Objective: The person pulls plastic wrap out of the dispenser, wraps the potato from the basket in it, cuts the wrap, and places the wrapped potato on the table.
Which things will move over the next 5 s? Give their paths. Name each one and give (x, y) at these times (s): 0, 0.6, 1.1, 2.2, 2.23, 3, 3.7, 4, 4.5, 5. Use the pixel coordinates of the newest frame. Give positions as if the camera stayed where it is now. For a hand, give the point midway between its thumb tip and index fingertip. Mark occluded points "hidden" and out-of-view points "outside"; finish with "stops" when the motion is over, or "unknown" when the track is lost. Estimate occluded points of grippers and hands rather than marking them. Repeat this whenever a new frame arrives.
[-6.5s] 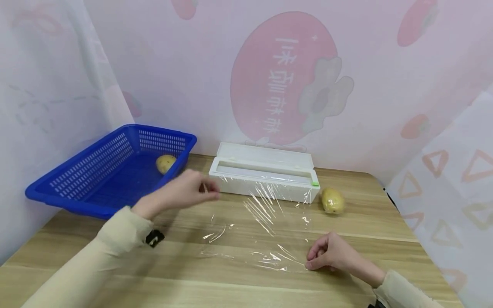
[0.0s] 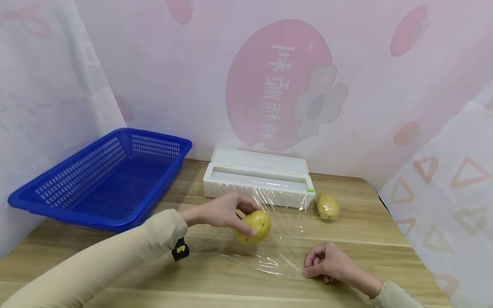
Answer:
clear plastic wrap: hidden (266, 232) (264, 231) (260, 228) (259, 228) (260, 224) (262, 224) (265, 224) (265, 222) (260, 222)
yellow potato: hidden (257, 246) (260, 238) (258, 235) (258, 235) (258, 235) (258, 235) (259, 234) (259, 235) (257, 231)

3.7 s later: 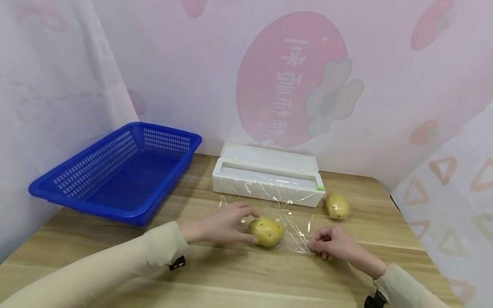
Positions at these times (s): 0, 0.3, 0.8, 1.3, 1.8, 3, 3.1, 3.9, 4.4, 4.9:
clear plastic wrap: (270, 221) (272, 221) (272, 220) (268, 219) (266, 217) (266, 208) (265, 209) (264, 205) stops
yellow potato: (266, 232) (267, 231) (266, 232) (264, 228) (266, 226) (264, 216) (264, 215) (264, 210) (264, 208) (263, 206)
left hand: (248, 226) (258, 229) (257, 229) (257, 224) (257, 212) (255, 212) (255, 211) (251, 209) (251, 207) (250, 204)
right hand: (300, 245) (301, 245) (302, 234) (269, 237) (264, 226) (259, 217) (260, 215) (262, 209) stops

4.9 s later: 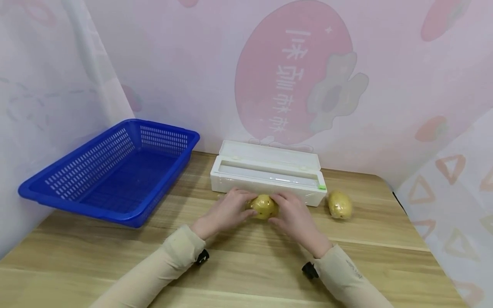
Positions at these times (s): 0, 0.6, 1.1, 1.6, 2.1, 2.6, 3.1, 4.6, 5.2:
yellow potato: (263, 206) (262, 206) (264, 204) (265, 204) (265, 203) (267, 200) stops

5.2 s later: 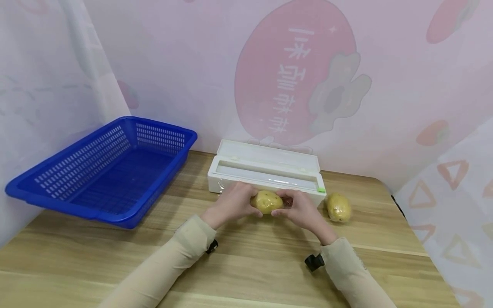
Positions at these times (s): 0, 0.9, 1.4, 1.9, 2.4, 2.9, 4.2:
left hand: (249, 210) (251, 206) (253, 203) (256, 202) (256, 200) stops

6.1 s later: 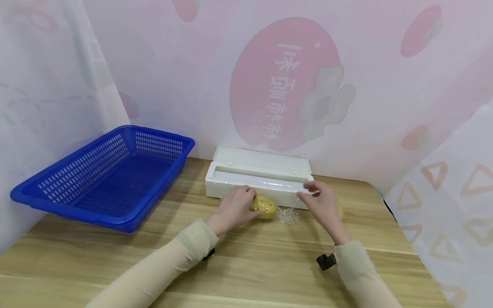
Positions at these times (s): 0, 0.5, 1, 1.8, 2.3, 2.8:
clear plastic wrap: (270, 210) (271, 210) (246, 205) stops
left hand: (249, 207) (255, 202) (285, 197) (304, 188) stops

